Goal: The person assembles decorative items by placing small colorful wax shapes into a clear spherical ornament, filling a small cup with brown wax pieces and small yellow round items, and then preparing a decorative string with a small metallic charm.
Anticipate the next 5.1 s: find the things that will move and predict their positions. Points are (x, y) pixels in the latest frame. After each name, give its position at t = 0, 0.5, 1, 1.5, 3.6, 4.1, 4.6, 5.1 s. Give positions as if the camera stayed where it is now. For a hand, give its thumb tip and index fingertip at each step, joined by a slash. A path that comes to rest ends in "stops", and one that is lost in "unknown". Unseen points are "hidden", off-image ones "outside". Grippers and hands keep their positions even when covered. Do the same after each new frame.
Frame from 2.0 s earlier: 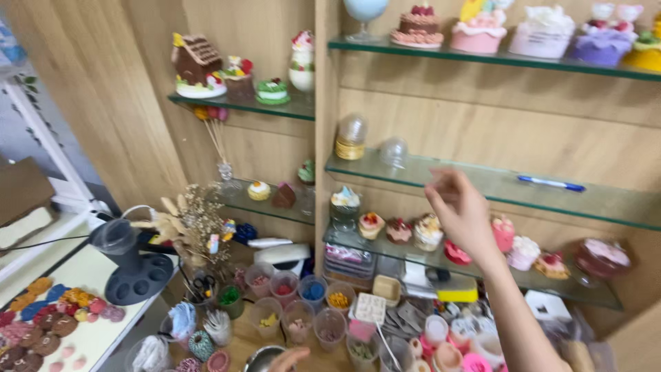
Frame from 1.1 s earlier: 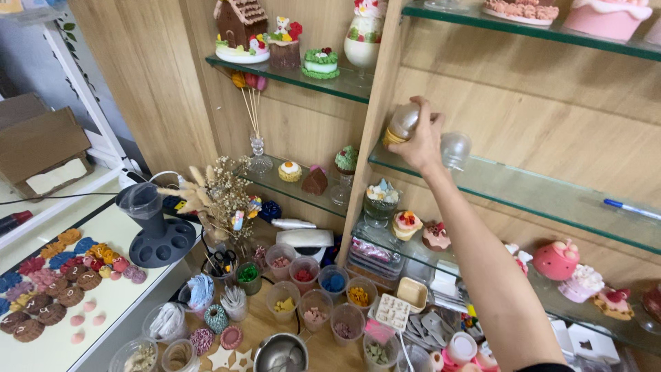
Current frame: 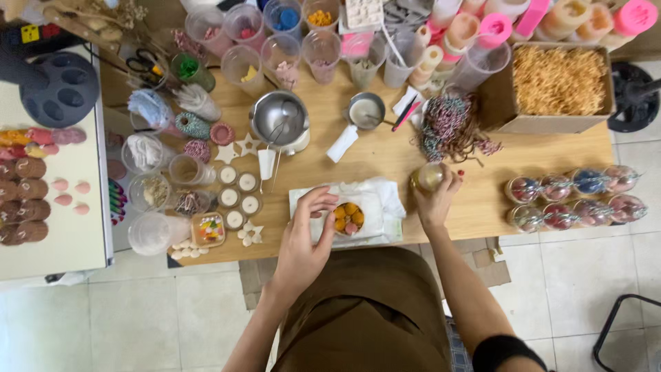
clear plastic dome: (432, 176) (454, 185) (456, 214) (479, 222) hidden hidden (471, 214) (471, 214)
clear plastic dome: hidden hidden hidden (445, 209) (445, 209) (445, 209) (445, 209) (386, 225)
left hand: (332, 217)/(325, 188) (353, 220)/(350, 189) (366, 219)/(365, 190) (366, 216)/(364, 186) (352, 168)/(347, 153) (376, 218)/(381, 205) (329, 219)/(331, 199) (315, 237)/(313, 209)
right hand: (414, 184)/(444, 162) (435, 181)/(458, 171) (436, 217)/(466, 204) (465, 213)/(495, 208) outside (507, 155)/(534, 134) (446, 225)/(454, 195) (379, 237)/(396, 206)

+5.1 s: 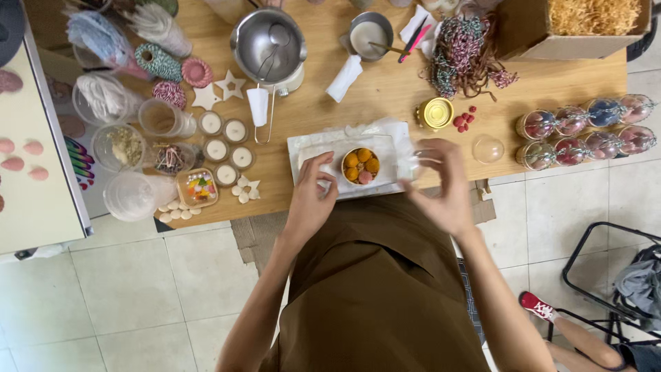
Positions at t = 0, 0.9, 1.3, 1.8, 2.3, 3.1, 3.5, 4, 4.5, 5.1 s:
clear plastic dome: (413, 166) (357, 169) (358, 166) (371, 168) stops
green and white twine piece: hidden hidden hidden hidden hidden hidden (461, 81) (511, 33) (563, 16) (577, 1)
left hand: (333, 185)/(330, 155) (346, 170)/(351, 160) (351, 166)/(353, 159) (336, 156)/(335, 143) (391, 140)/(389, 124) (442, 109)/(435, 98) (443, 85)/(440, 90) (533, 10)/(528, 2) outside outside
right hand: (406, 180)/(426, 144) (358, 186)/(353, 149) (358, 186)/(352, 147) (486, 128)/(496, 110) (444, 74)/(454, 73) (506, 57)/(510, 46) (491, 74)/(502, 60) (475, 73)/(489, 42) (501, 44)/(500, 37) (509, 39)/(509, 23)

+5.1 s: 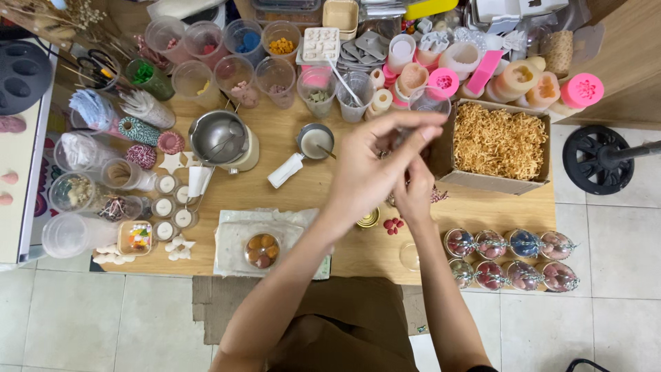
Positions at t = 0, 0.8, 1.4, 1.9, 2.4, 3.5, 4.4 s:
green and white twine piece: (413, 150) (345, 170) (335, 188) (399, 167) (402, 175) (410, 155) (362, 175)
left hand: (426, 134)/(436, 117) (250, 120)/(251, 104) (236, 167)/(234, 163) (382, 173)/(388, 163) (343, 162)/(347, 179) (312, 155)/(312, 174) (350, 172)/(364, 163)
right hand: (396, 162)/(398, 150) (427, 176)/(423, 185) (481, 146)/(470, 161) (414, 145)/(400, 156) (458, 164)/(474, 179) (507, 135)/(507, 151) (393, 178)/(398, 165)

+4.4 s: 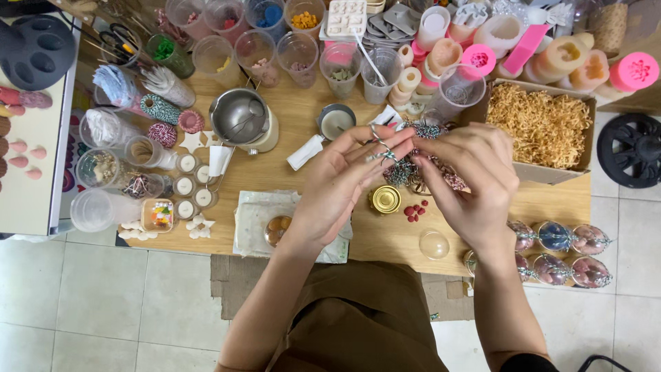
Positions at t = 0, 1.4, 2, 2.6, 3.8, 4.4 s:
green and white twine piece: (388, 151) (432, 178) (416, 185) (426, 201) (419, 201) (419, 205)
left hand: (376, 148)/(390, 138) (418, 188)/(417, 176) (411, 195)/(408, 179) (418, 207)/(419, 194) (406, 205)/(394, 189) (414, 215)/(409, 206)
right hand: (421, 155)/(428, 140) (427, 181)/(431, 174) (430, 188)/(424, 189) (430, 198)/(429, 196) (429, 205)/(433, 202) (424, 211)/(430, 206)

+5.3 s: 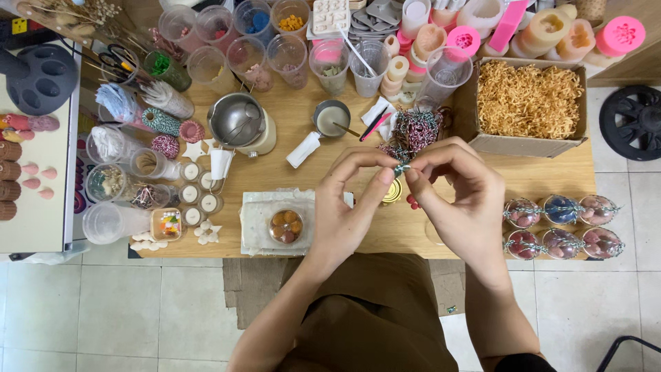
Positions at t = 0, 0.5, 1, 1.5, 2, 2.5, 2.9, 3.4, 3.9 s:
green and white twine piece: (401, 167) (405, 168) (404, 164) (400, 165) (403, 170) (402, 168) (400, 168) (396, 176) (390, 192)
left hand: (393, 178)/(390, 169) (396, 177)/(393, 166) (392, 170)/(390, 162) (387, 169)/(381, 159) (396, 176)/(391, 166) (387, 171)/(385, 164) (393, 170)/(389, 164) (393, 181)/(386, 169) (385, 191)/(386, 183)
right hand: (410, 176)/(412, 172) (417, 173)/(419, 163) (416, 167)/(430, 152) (419, 167)/(422, 159) (409, 177)/(412, 167) (424, 166)/(426, 156) (410, 175)/(415, 162) (402, 177)/(411, 168) (401, 189)/(406, 176)

